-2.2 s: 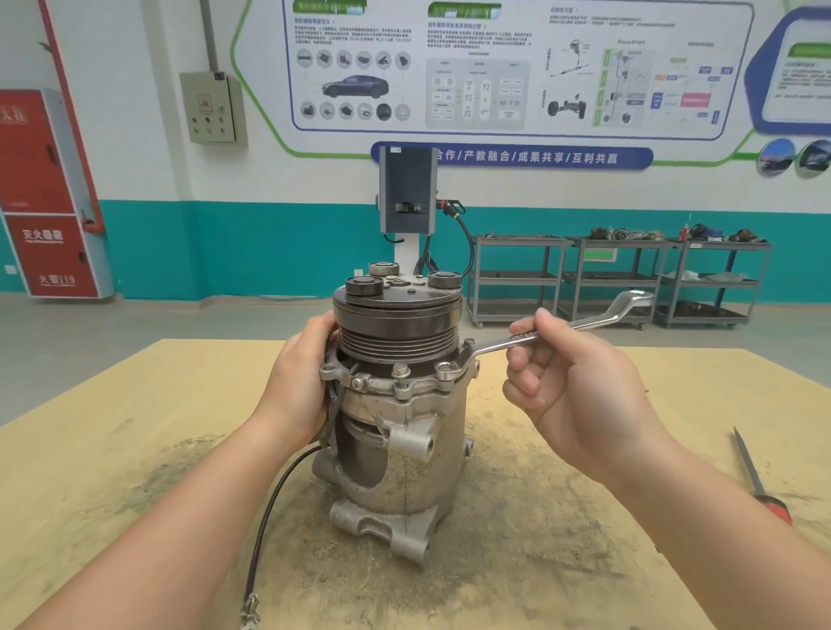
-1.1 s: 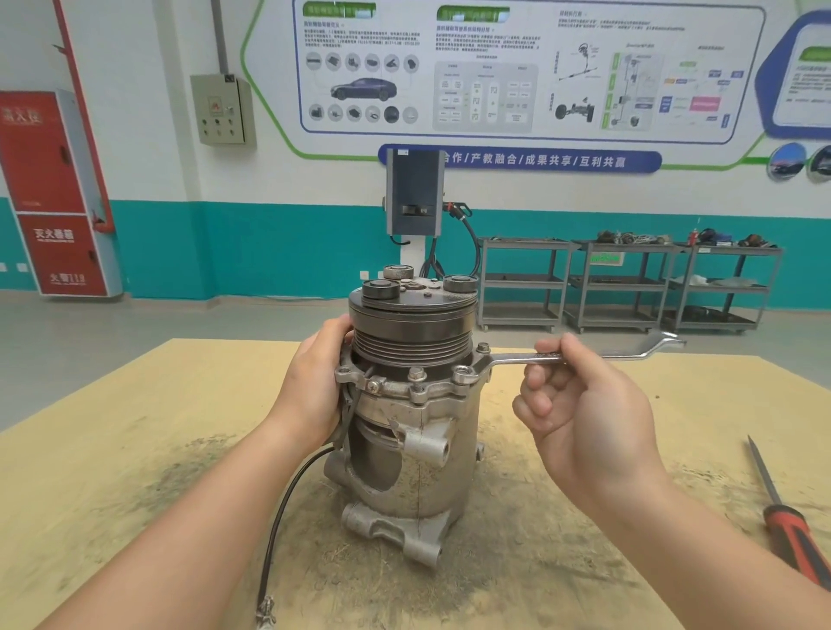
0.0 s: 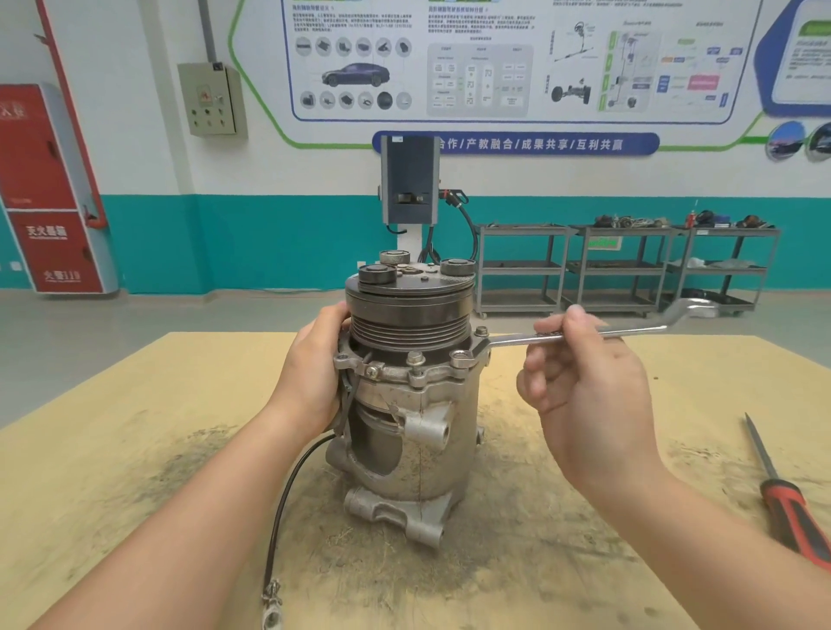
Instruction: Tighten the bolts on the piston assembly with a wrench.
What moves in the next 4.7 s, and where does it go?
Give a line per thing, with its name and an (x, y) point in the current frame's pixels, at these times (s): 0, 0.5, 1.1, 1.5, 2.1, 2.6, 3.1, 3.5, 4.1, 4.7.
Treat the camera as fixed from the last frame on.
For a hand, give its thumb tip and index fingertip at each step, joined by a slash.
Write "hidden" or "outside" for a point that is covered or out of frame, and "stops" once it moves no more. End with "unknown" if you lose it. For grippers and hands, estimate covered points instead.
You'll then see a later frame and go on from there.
silver offset ring wrench: (582, 334) (558, 385) (572, 325) (594, 359) (557, 328) (602, 379) (500, 397) (557, 327) (546, 327) (585, 339)
right hand: (570, 304)/(540, 328) (482, 351)/(467, 356) (554, 308)/(535, 326) (517, 331)/(486, 361) (543, 306)/(528, 320) (552, 342)/(516, 362) (443, 374)/(443, 374) (536, 320)/(527, 323) (527, 322)/(516, 323) (539, 333)/(586, 350)

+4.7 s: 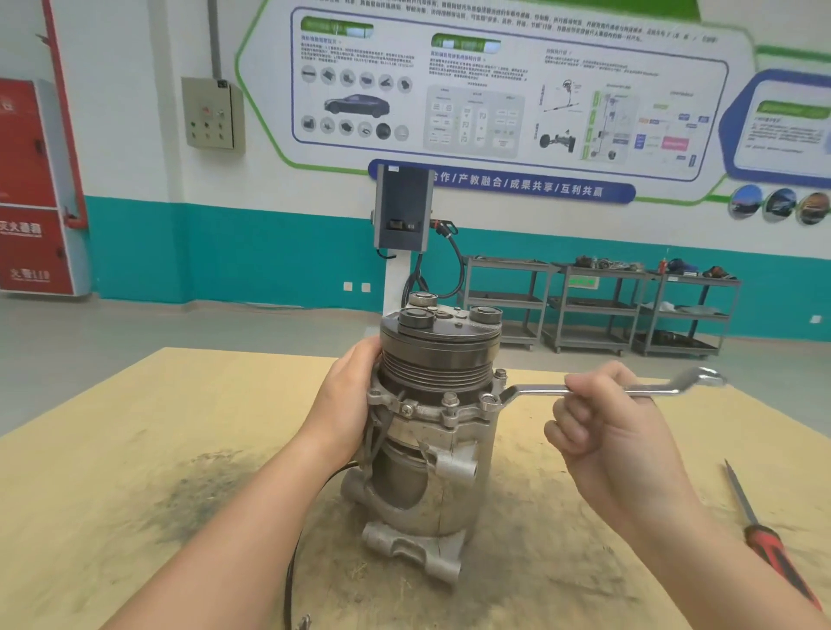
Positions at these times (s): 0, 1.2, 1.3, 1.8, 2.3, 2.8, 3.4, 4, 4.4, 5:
silver offset ring wrench: (604, 390) (619, 397) (644, 401) (492, 486) (645, 394) (635, 384) (578, 419) (586, 370) (509, 477) (597, 351)
left hand: (380, 339)/(420, 350) (361, 359)/(380, 340) (366, 363)/(363, 339) (354, 370)/(358, 366) (346, 369)/(358, 355) (372, 345)/(370, 359) (363, 355)/(368, 359) (359, 348)/(370, 352) (366, 353)/(387, 356) (366, 353)/(384, 350)
right hand: (558, 381)/(606, 401) (611, 365)/(581, 387) (620, 362)/(590, 388) (444, 462)/(464, 434) (609, 364)/(580, 372) (613, 363)/(600, 360) (527, 393)/(519, 382) (584, 354)/(562, 349) (464, 447)/(472, 432) (591, 336)/(594, 319)

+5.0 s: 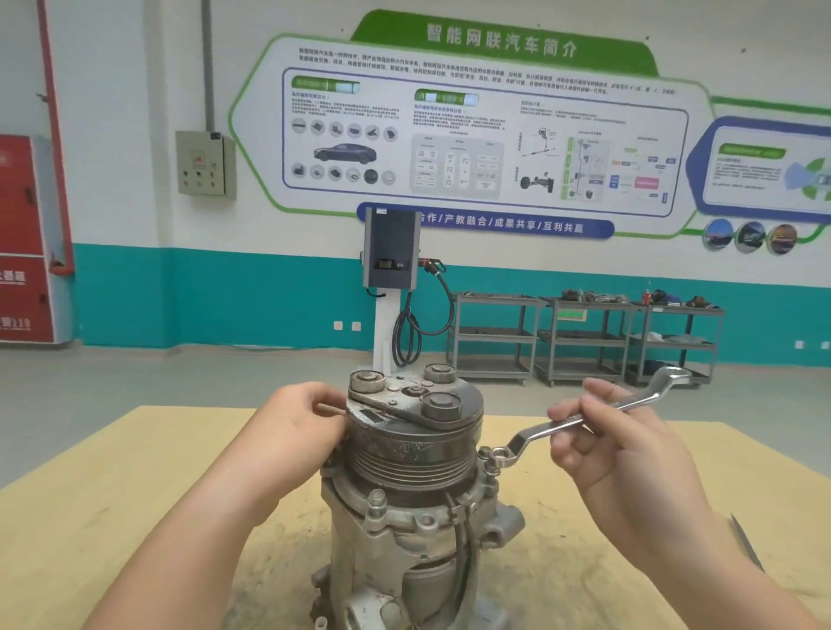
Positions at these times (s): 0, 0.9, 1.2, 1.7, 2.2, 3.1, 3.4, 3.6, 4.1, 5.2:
silver offset ring wrench: (587, 417) (643, 419) (582, 430) (589, 533) (593, 433) (588, 439) (596, 575) (630, 512) (589, 443) (632, 479)
right hand: (580, 400)/(581, 383) (624, 395)/(616, 394) (580, 414)/(577, 403) (532, 497)/(518, 471) (590, 413)/(592, 404) (585, 420)/(590, 423) (524, 536)/(515, 514) (558, 484)/(542, 473) (585, 425)/(590, 416) (620, 442)/(610, 443)

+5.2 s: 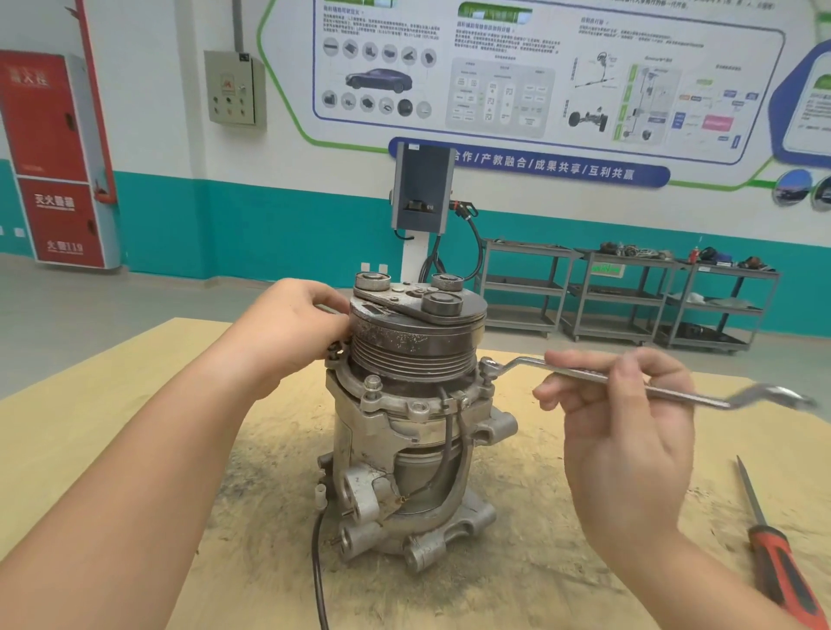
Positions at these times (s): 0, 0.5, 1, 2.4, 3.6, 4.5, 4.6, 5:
silver offset ring wrench: (630, 384) (644, 349) (527, 332) (609, 360) (615, 366) (621, 372) (610, 372) (475, 468)
left hand: (363, 321)/(365, 319) (368, 320)/(360, 319) (357, 326)/(377, 325) (342, 335)/(364, 329) (359, 329)/(363, 322) stops
right hand: (623, 350)/(612, 349) (621, 318)/(616, 321) (525, 310)/(514, 316) (601, 342)/(592, 336) (600, 350)/(590, 341) (599, 353)/(591, 345) (596, 355)/(587, 346) (439, 422)/(451, 405)

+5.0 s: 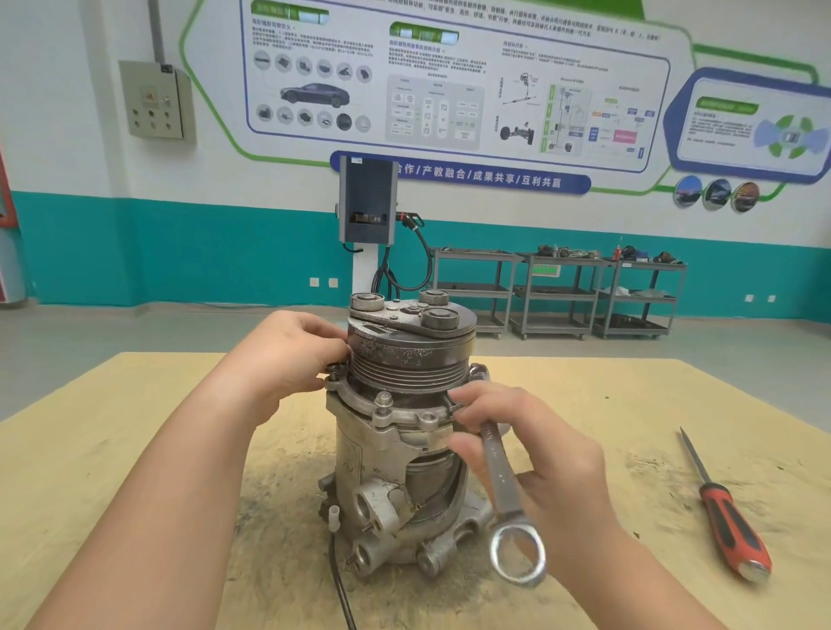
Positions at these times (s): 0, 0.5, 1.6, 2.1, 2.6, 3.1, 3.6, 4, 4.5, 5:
silver offset ring wrench: (497, 465) (593, 364) (554, 347) (590, 360) (608, 355) (542, 350) (445, 442) (572, 354) (603, 406) (591, 329)
left hand: (346, 351)/(357, 347) (342, 349)/(352, 343) (327, 276)/(326, 315) (416, 395)/(322, 305) (392, 391)/(360, 367) (373, 390)/(363, 367) (378, 385)/(367, 396) (377, 394)/(358, 386) (362, 394)/(370, 399) (372, 395)/(335, 373)
right hand: (462, 428)/(465, 412) (570, 349)/(566, 344) (539, 334)/(545, 326) (600, 335)/(580, 342) (565, 329)/(548, 328) (544, 335)/(549, 332) (422, 408)/(440, 397) (573, 341)/(578, 326) (586, 375)/(566, 372) (577, 320)/(588, 293)

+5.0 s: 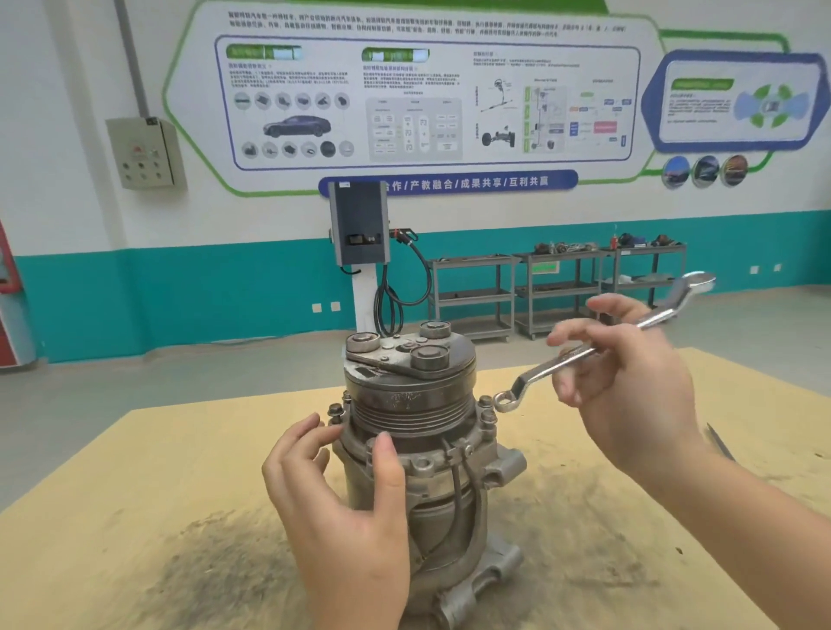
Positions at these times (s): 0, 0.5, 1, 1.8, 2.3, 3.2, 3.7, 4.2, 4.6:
silver offset ring wrench: (600, 344) (539, 371) (546, 503) (561, 366) (610, 451) (633, 465) (606, 386) (596, 380) (506, 497)
metal piston compressor assembly with pulley: (415, 470) (420, 462) (423, 466) stops
left hand: (384, 444)/(343, 424) (361, 431)/(346, 429) (373, 445)/(358, 438) (370, 439)/(368, 424) (355, 431)/(364, 420) (366, 437)/(363, 432) (368, 427)/(366, 434) (359, 438)/(367, 421) (367, 437)/(366, 427)
right hand: (585, 336)/(592, 309) (539, 360)/(532, 334) (501, 464)/(507, 450) (567, 352)/(566, 347) (548, 438)/(510, 447) (574, 433)/(554, 429) (575, 368)/(561, 387) (592, 363)/(566, 373) (465, 457)/(461, 447)

